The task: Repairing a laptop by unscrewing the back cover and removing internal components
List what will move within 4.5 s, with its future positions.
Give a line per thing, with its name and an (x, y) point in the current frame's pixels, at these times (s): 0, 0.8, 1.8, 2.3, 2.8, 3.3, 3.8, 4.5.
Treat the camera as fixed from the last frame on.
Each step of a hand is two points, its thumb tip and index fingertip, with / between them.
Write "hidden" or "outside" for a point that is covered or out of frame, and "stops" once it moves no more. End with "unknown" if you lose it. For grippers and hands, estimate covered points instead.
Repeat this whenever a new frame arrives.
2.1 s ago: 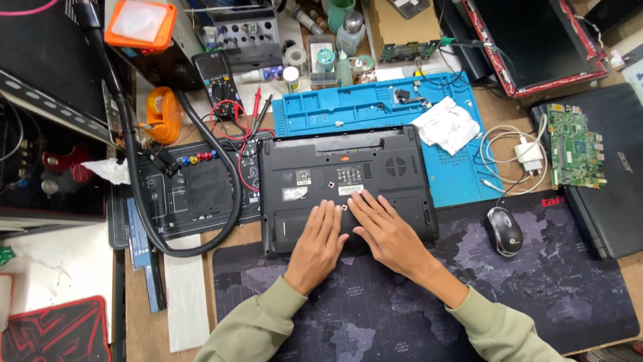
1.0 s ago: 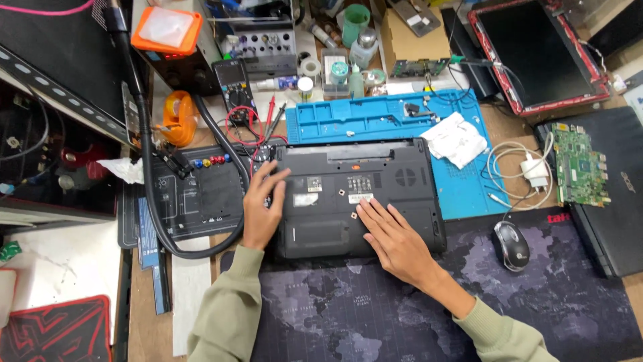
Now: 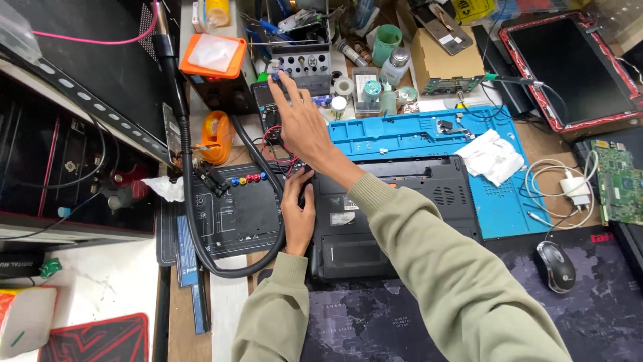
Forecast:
dark-handled precision screwdriver: (280, 82) (376, 196) (400, 183) (459, 176) (453, 178) stops
left hand: (307, 185)/(313, 171) (316, 188)/(318, 172) (317, 187)/(324, 174) (368, 151)/(368, 148) (379, 124)/(384, 122) (380, 126)/(382, 121) (381, 124)/(379, 122) (369, 184)/(367, 176)
right hand: (292, 113)/(270, 78) (386, 148)/(371, 133) (405, 192)/(400, 171) (461, 176)/(453, 161) (455, 176)/(450, 163) (455, 176)/(451, 162) (456, 175)/(452, 162) (463, 172)/(460, 165)

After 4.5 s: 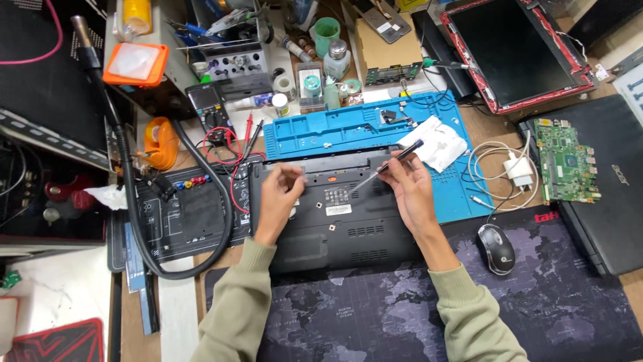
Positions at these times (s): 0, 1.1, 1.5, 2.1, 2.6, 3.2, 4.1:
dark-handled precision screwdriver: (385, 167) (350, 185) (350, 187) (402, 173) (428, 211) (413, 218) (401, 207)
tiny screw: hidden (295, 198) (297, 200) (338, 187) hidden hidden hidden
left hand: (304, 179)/(302, 172) (294, 199)/(291, 192) (296, 200)/(297, 193) (324, 215)/(296, 176) (397, 256)/(386, 229) (396, 255)/(385, 229) (400, 259)/(386, 229)
right hand: (393, 161)/(393, 154) (368, 182)/(371, 173) (368, 181)/(371, 178) (424, 171)/(455, 155) (429, 212)/(461, 198) (396, 219)/(417, 207) (403, 205)/(412, 199)

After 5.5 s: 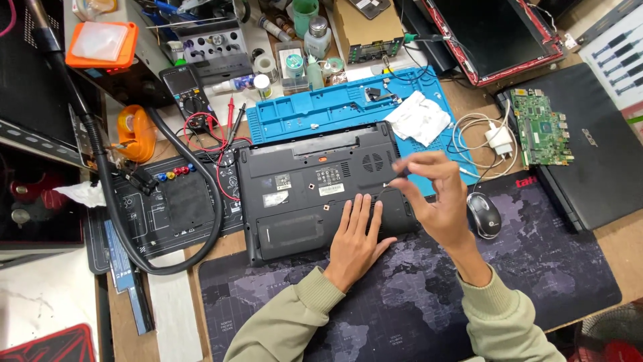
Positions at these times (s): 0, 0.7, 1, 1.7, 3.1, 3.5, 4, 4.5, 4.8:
dark-handled precision screwdriver: (397, 177) (392, 177) (387, 175) (379, 172) (382, 169) (382, 169) (380, 160) (354, 160) (351, 163)
left hand: (397, 235)/(380, 203) (396, 234)/(381, 203) (394, 240)/(383, 208) (314, 110)/(315, 111) (318, 97)/(316, 100) (314, 97)/(314, 101) (306, 175)/(304, 175) (298, 205)/(294, 191) (301, 206)/(292, 192)
right hand: (394, 178)/(411, 167) (392, 177)/(406, 162) (386, 174)/(395, 162) (379, 149)/(384, 123) (381, 148)/(386, 125) (383, 147)/(388, 123) (391, 140)/(405, 121) (374, 146)/(399, 134) (372, 149)/(397, 135)

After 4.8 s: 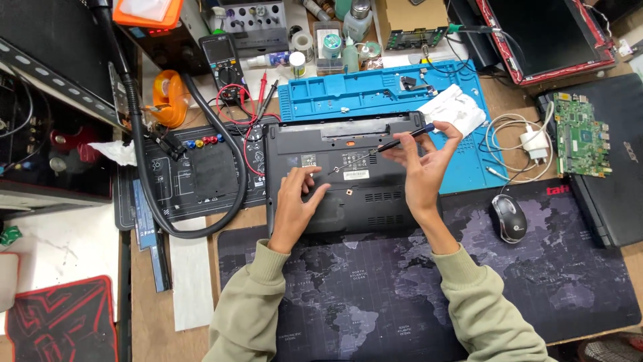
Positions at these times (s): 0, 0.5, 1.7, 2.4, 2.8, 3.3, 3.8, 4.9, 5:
dark-handled precision screwdriver: (384, 148) (379, 152) (363, 151) (271, 187) (268, 190) (267, 185) (261, 188) (258, 189) (264, 188)
tiny screw: hidden (321, 177) (308, 173) hidden hidden hidden hidden hidden hidden
left hand: (327, 186)/(319, 171) (319, 180)/(323, 177) (301, 173)/(308, 176) (272, 199)/(261, 171) (266, 208)/(261, 173) (255, 205)/(258, 171) (252, 198)/(259, 173) (253, 193)/(263, 175) (254, 193)/(263, 176)
right hand: (408, 135)/(436, 123) (407, 139)/(437, 128) (389, 139)/(418, 129) (279, 184)/(278, 172) (265, 198)/(268, 183) (267, 188)/(273, 176) (266, 186)/(259, 181) (264, 184)/(258, 178) (268, 190)/(272, 180)

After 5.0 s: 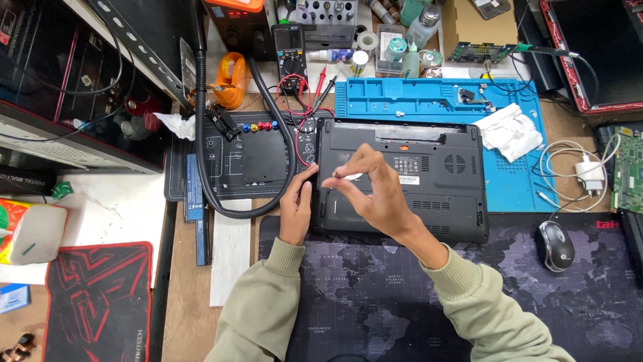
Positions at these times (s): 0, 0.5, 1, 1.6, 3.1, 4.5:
dark-handled precision screwdriver: (334, 178) (333, 177) (443, 149) (442, 155) (448, 147) (442, 143)
left hand: (307, 182)/(318, 167) (307, 182)/(319, 167) (318, 178)/(327, 166) (408, 102)/(405, 102) (394, 129)/(392, 128) (385, 156)/(387, 153)
right hand: (336, 180)/(344, 171) (327, 181)/(330, 168) (459, 133)/(482, 111) (453, 139)/(471, 116) (470, 135)/(493, 123) (466, 138)/(494, 128)

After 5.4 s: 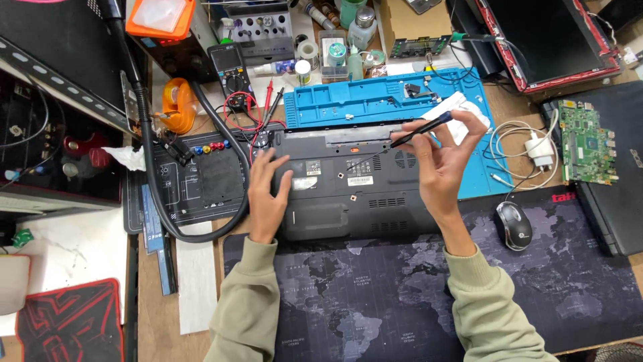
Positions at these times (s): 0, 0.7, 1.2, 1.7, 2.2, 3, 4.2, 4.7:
dark-handled precision screwdriver: (398, 143) (354, 155) (345, 160) (345, 160) (343, 156) (401, 135) (415, 143) (417, 137)
left hand: (289, 173)/(288, 158) (285, 182)/(281, 161) (262, 180)/(264, 157) (265, 179)/(271, 160) (266, 179)/(272, 161) (270, 176)/(274, 160) (357, 87)/(363, 86) (365, 128)/(366, 126)
right hand: (419, 135)/(457, 112) (361, 152)/(373, 130) (344, 159)/(362, 146) (348, 155)/(360, 146) (349, 151)/(353, 140) (420, 117)/(458, 102) (431, 126)/(451, 110) (436, 126)/(465, 113)

